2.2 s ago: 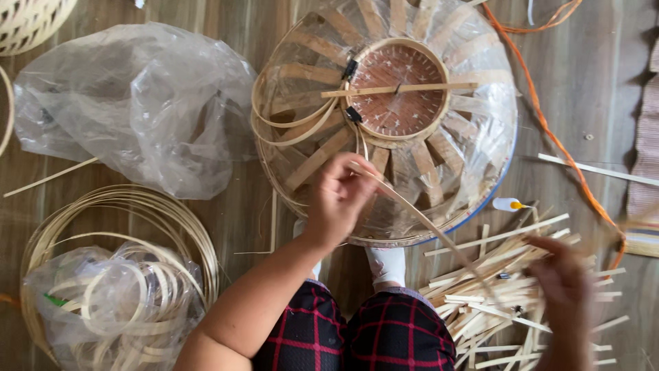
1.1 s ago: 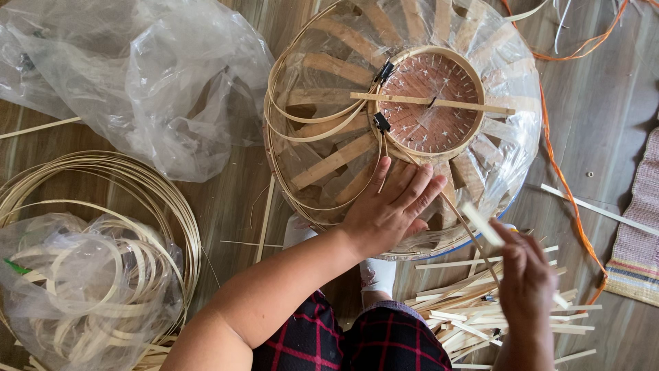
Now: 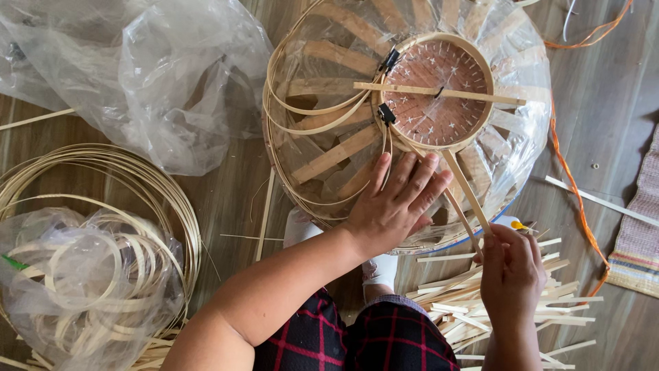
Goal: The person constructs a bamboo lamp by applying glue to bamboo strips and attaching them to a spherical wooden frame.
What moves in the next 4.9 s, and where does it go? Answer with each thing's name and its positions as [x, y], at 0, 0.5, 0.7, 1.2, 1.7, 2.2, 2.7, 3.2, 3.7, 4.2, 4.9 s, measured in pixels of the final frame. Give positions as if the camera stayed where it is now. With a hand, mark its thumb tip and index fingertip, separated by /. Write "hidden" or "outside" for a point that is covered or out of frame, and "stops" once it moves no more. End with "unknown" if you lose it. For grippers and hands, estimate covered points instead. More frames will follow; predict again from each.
small glue bottle with yellow nozzle: [508, 224] [508, 224] [508, 224] [508, 224] [508, 224] [533, 236] [658, 290] [459, 202] [448, 193] [458, 196] outside
thin bamboo strip: [456, 208] [468, 220] [467, 218] [468, 218] [490, 238] [494, 239] [481, 241] [459, 224] [439, 209] [458, 218] [487, 234]
thin bamboo strip: [485, 227] [521, 221] [513, 217] [503, 211] [526, 213] [528, 214] [518, 225] [511, 226] [509, 217] [515, 221] [524, 216]
right hand: [492, 236]/[493, 230] [520, 222]/[518, 221] [503, 207]/[500, 204] [494, 198]/[492, 192] [575, 258]/[582, 253] [524, 222]/[522, 223] [624, 294]/outside [452, 204]/[487, 187] [439, 194]/[473, 178] [449, 197]/[484, 187] outside

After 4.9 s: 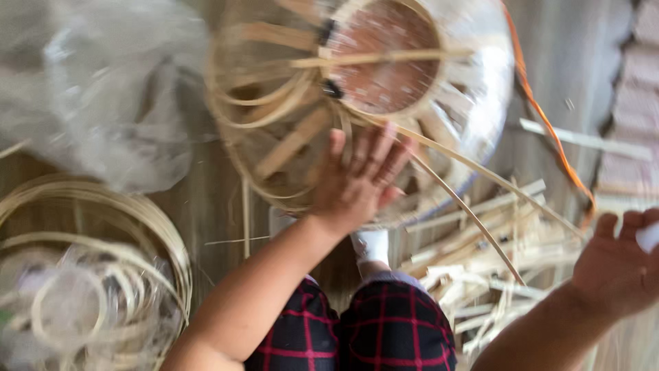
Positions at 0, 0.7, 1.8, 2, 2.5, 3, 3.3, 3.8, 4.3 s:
small glue bottle with yellow nozzle: [649, 238] [463, 205] [461, 213] stops
black binder clip: hidden hidden hidden [448, 136] [374, 113] [374, 120] stops
thin bamboo strip: [453, 196] [652, 210] [492, 211] [465, 197] [455, 199] [446, 200] [442, 201] [438, 232] [395, 215]
thin bamboo strip: [484, 172] [504, 176] [504, 185] [500, 180] [514, 188] [486, 168] [488, 174] [495, 169] [495, 169]
left hand: [402, 183]/[409, 139] [425, 194]/[426, 143] [419, 194]/[427, 149] [416, 197]/[428, 150] [414, 195]/[421, 149] [415, 196]/[424, 149] [418, 191]/[424, 145] [413, 183]/[424, 147] [267, 202]/[250, 185]
right hand: [658, 243]/outside [440, 206]/[458, 193] unknown

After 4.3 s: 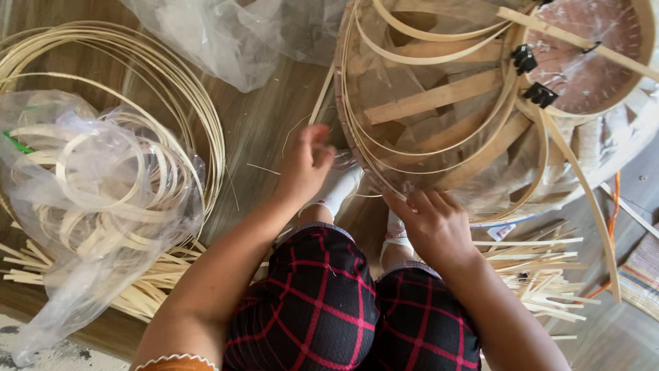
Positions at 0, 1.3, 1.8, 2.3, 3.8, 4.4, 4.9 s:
thin bamboo strip: [520, 201] [507, 193] [537, 192] [533, 179] [538, 189] [538, 189] hidden
thin bamboo strip: [589, 194] [589, 194] [589, 194] [590, 176] [543, 203] [541, 202] hidden
left hand: [336, 146]/[326, 121] [367, 161]/[358, 137] [381, 148]/[370, 130] [389, 161]/[380, 142] [377, 157]/[368, 137] [387, 195]/[387, 174] [536, 195]/[583, 131]
right hand: [406, 210]/[389, 191] [390, 199]/[383, 178] [574, 302]/[607, 275] [448, 238]/[450, 229] [449, 223]/[449, 205] [568, 158]/[604, 138] [594, 134]/[612, 114]

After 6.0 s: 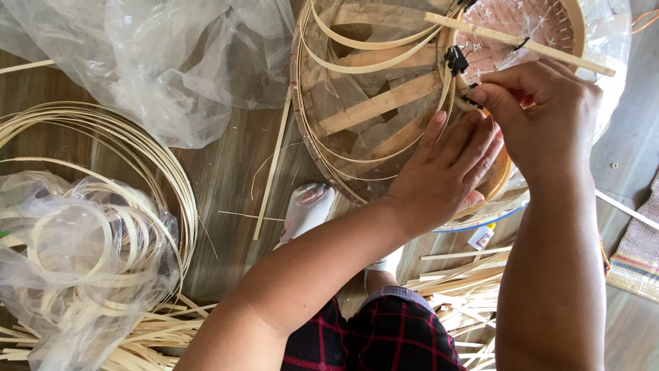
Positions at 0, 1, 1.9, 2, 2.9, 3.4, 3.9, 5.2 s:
round plastic-wrapped wooden lamp frame: [463, 72] [435, 72] [460, 75] [452, 86] stops
black binder clip: [473, 97] [457, 92] stops
thin bamboo strip: hidden [487, 166] [390, 153] [395, 169] stops
thin bamboo strip: [501, 175] [501, 175] [398, 173] [406, 183] stops
left hand: [479, 198]/[497, 135] [454, 228]/[482, 201] [341, 228]/[353, 186] [353, 233]/[352, 194] [412, 254]/[421, 227] [409, 247]/[418, 224] [400, 244]/[409, 222] [490, 261]/[496, 233]
right hand: [483, 89]/[491, 79] [549, 176]/[556, 165] [520, 253]/[518, 254] [510, 243]/[508, 252] [494, 247]/[512, 261] [514, 262]/[513, 263] [527, 255]/[517, 257] [484, 305]/[477, 295]

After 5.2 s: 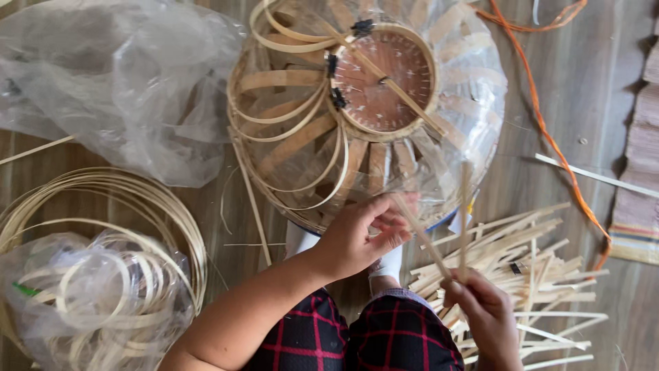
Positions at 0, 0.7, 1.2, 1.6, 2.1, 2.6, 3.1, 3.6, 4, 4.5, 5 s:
thin bamboo strip: [438, 258] [496, 213] [512, 234] [496, 228] [468, 217] [423, 200] [401, 193] [406, 220] [421, 212] [412, 209] [412, 204]
thin bamboo strip: hidden hidden hidden hidden [620, 325] [429, 198] [417, 204] [434, 226] [433, 211] [425, 209] [425, 208]
left hand: [403, 231]/[409, 207] [367, 198]/[381, 181] [362, 210]/[370, 193] [366, 210]/[372, 194] [389, 215]/[402, 203] [393, 216]/[399, 176] [396, 220]/[390, 171] [386, 207]/[393, 203] [390, 214]/[397, 184] [394, 227]/[384, 172] [392, 216]/[386, 169]
right hand: [457, 290]/[452, 283] [489, 263]/[485, 261] [480, 251]/[481, 246] [493, 252]/[500, 261] [589, 321]/[583, 313] [440, 218]/[443, 205] [422, 228]/[424, 206] [434, 251]/[430, 235] [435, 236]/[439, 218] [424, 236]/[427, 222] [426, 237]/[429, 221]

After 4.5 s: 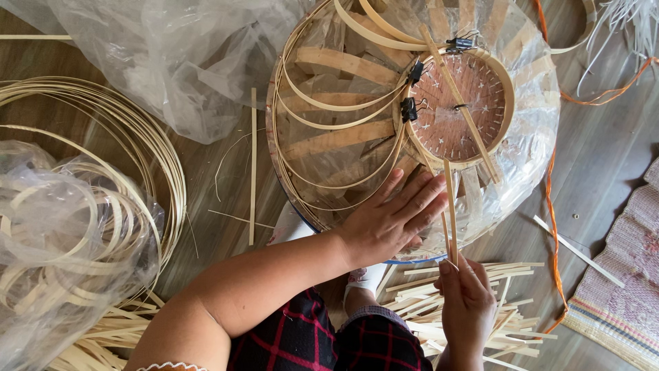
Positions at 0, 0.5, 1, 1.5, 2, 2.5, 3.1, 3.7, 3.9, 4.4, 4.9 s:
small glue bottle with yellow nozzle: [459, 251] [459, 251] [459, 251] [459, 251] [459, 251] [459, 251] [459, 251] [459, 251] [456, 256] [654, 345] [487, 228]
thin bamboo strip: [447, 237] [449, 232] [454, 244] [454, 243] [450, 243] [452, 245] [452, 249] [463, 256] [466, 264] [457, 256] [450, 252]
thin bamboo strip: [454, 239] [456, 239] [489, 275] [461, 252] [489, 252] [482, 240] [479, 235] [511, 254] [509, 257] [500, 255] [476, 225]
left hand: [424, 248]/[444, 196] [426, 237]/[447, 194] [431, 237]/[452, 193] [430, 239]/[453, 197] [429, 237]/[452, 195] [428, 241]/[452, 198] [428, 240]/[453, 198] [430, 234]/[460, 198] [432, 239]/[463, 204] [426, 241]/[455, 203] [424, 246]/[451, 204]
right hand: [445, 265]/[450, 251] [449, 267]/[455, 252] [474, 280]/[482, 263] [459, 280]/[461, 261] [486, 273]/[493, 260] [482, 251]/[488, 234] [478, 244]/[485, 228] [486, 274]/[492, 271] [442, 254]/[459, 258] [629, 339]/[644, 334] [474, 228]/[503, 216]

